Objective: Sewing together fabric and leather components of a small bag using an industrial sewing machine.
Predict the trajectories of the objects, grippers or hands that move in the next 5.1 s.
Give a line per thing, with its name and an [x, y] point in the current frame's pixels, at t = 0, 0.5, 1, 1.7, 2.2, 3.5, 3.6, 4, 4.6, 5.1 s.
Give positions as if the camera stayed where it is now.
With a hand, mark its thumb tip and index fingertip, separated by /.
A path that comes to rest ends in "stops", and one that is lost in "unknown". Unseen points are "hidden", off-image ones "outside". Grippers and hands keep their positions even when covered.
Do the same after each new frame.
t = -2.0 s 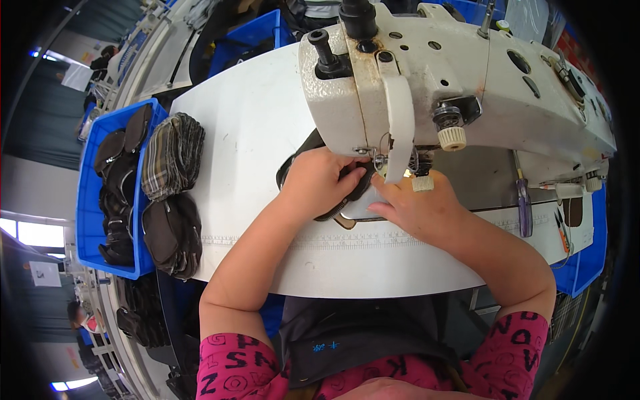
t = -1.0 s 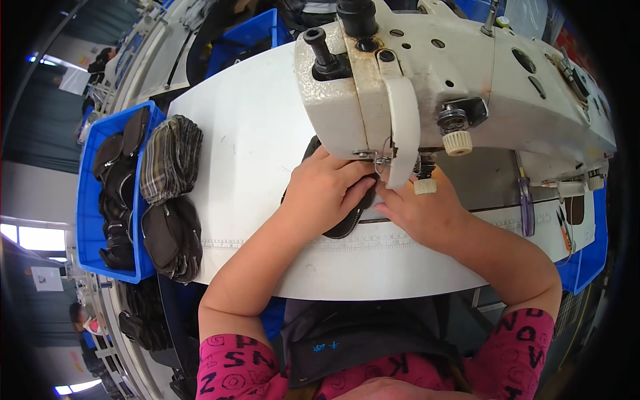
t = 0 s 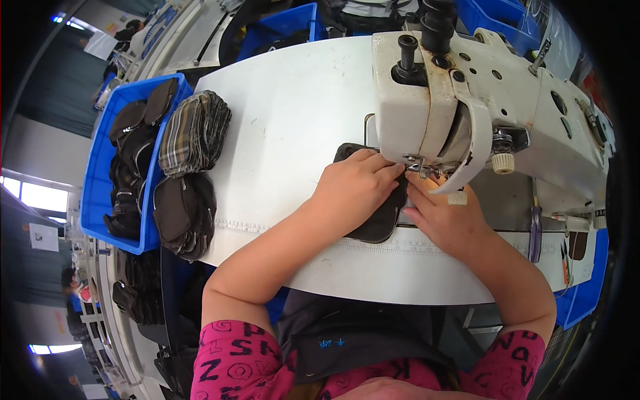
left hand: [387, 185]/[393, 169] [368, 234]/[399, 190] [375, 227]/[395, 208] [388, 233]/[401, 212] [388, 226]/[399, 205] [395, 199]/[391, 173] [394, 211]/[397, 176] [371, 183]/[388, 173] [382, 204]/[396, 182] [388, 216]/[399, 202]
right hand: [411, 213]/[412, 188] [402, 242]/[402, 217] [400, 252]/[398, 228] [406, 254]/[408, 233] [405, 250]/[407, 230] [416, 233]/[412, 215] [415, 233]/[412, 215] [418, 196]/[423, 189] [403, 216]/[409, 201] [405, 231]/[410, 222]

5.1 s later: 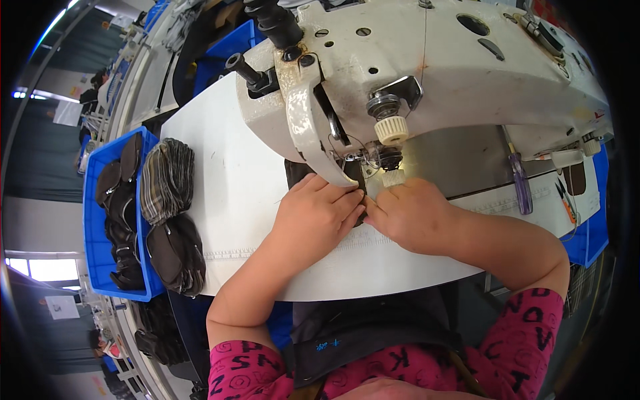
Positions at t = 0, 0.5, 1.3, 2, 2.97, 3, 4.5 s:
dark brown zippered pouch with plaid lining: [325, 190] [328, 184] [324, 169] [320, 165] [311, 159] [311, 159] [308, 174]
left hand: [353, 211]/[359, 194] [353, 222]/[366, 193] [352, 195]/[357, 174] [343, 196]/[356, 180] [349, 188]/[355, 172] stops
right hand: [378, 220]/[380, 210] [381, 227]/[381, 212] [377, 212]/[375, 194] [370, 217]/[364, 191] [371, 217]/[367, 185] [371, 217]/[367, 185] [373, 206]/[368, 178]

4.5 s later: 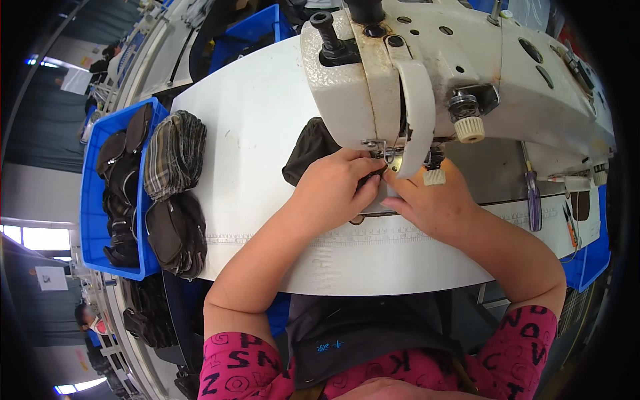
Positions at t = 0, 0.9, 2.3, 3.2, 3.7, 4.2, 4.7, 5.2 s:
dark brown zippered pouch with plaid lining: [330, 163] [334, 172] [340, 169] [337, 176] [340, 176] [340, 171] stops
left hand: [373, 181]/[382, 164] [371, 175]/[377, 166] [361, 176]/[371, 162] [364, 202]/[378, 189] [374, 206]/[376, 200] [375, 193]/[377, 190] [376, 192]/[380, 184] [377, 183]/[380, 173]
right hand: [391, 204]/[391, 175] [389, 209]/[388, 185] [393, 205]/[375, 188] [397, 218]/[383, 205] [404, 219]/[392, 206] [409, 205]/[393, 189] [406, 211]/[390, 194] [409, 205]/[392, 187]

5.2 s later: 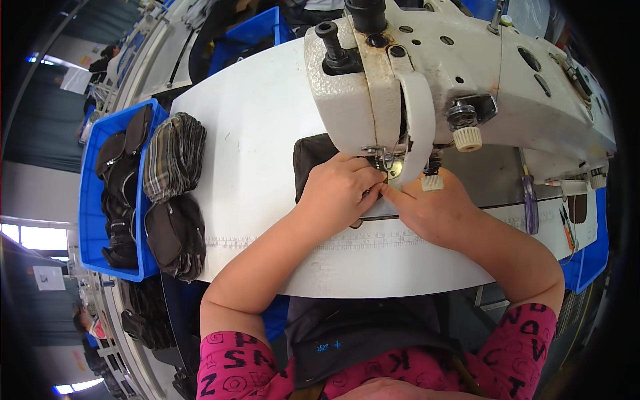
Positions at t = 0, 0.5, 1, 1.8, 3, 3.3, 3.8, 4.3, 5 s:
dark brown zippered pouch with plaid lining: [338, 172] [336, 170] [333, 174] [336, 171] [334, 165] [333, 159] [331, 159] [331, 170] [330, 171]
left hand: [375, 187]/[378, 178] [372, 189]/[375, 178] [367, 191]/[375, 176] [364, 183]/[363, 178] [376, 193]/[380, 169] [362, 170]/[356, 161] [365, 176]/[362, 170] [361, 177]/[359, 170] [363, 182]/[361, 163]
right hand: [406, 208]/[390, 192] [404, 207]/[386, 191] [400, 208]/[389, 195] [395, 209]/[384, 196] [408, 196]/[389, 183] [408, 196]/[385, 178] [405, 192]/[385, 175] [397, 197]/[377, 180] [391, 197]/[374, 179]

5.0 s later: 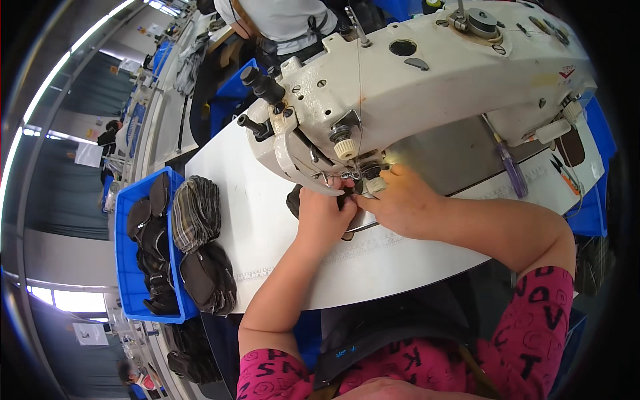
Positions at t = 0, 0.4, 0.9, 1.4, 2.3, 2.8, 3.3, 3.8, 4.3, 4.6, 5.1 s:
dark brown zippered pouch with plaid lining: [321, 198] [321, 198] [322, 201] [323, 201] [335, 207] [338, 211] [341, 210] [342, 211] [342, 211] [339, 212] [337, 213]
left hand: [352, 200]/[347, 185] [342, 197]/[343, 185] [351, 197]/[355, 192] [354, 201]/[359, 195] [355, 196]/[355, 191] [356, 204]/[359, 192] [356, 205]/[361, 190] [354, 202]/[358, 188] [354, 195]/[354, 186] [355, 194]/[355, 185] [329, 180]/[321, 173]
right hand: [380, 207]/[361, 196] [379, 207]/[363, 199] [385, 215]/[371, 207] [386, 213]/[367, 202] [390, 208]/[374, 198] [392, 208]/[377, 200] [390, 202]/[373, 193] [392, 193]/[388, 188] [384, 235]/[373, 223] [387, 220]/[372, 209] [383, 221]/[373, 212]

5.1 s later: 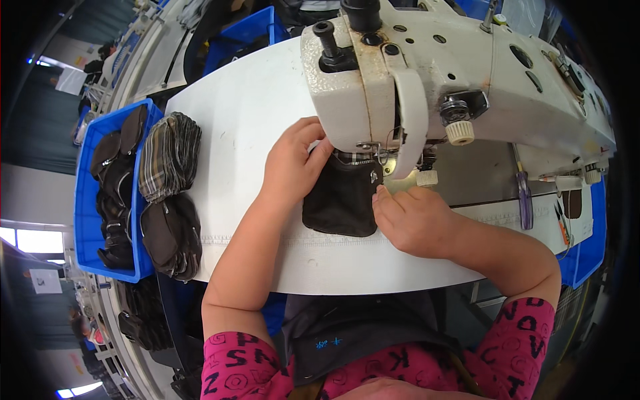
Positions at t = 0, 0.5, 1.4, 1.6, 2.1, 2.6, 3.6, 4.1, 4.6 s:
dark brown zippered pouch with plaid lining: [342, 190] [341, 193] [343, 192] [342, 184] [344, 179] [345, 176] [345, 162] [345, 162] [323, 164]
left hand: [343, 151]/[333, 140] [339, 160]/[331, 148] [333, 159]/[331, 128] [330, 152]/[323, 128] [318, 139]/[320, 129] [368, 198]/[369, 172] [363, 183]/[363, 157] [343, 158]/[355, 153] [325, 151]/[319, 119]
right hand: [389, 211]/[382, 199] [389, 216]/[381, 198] [392, 215]/[385, 201] [390, 209]/[389, 197] [394, 203]/[387, 188] [400, 203]/[385, 185] [405, 189]/[385, 173] [402, 187]/[385, 173] [403, 374]/[391, 362]

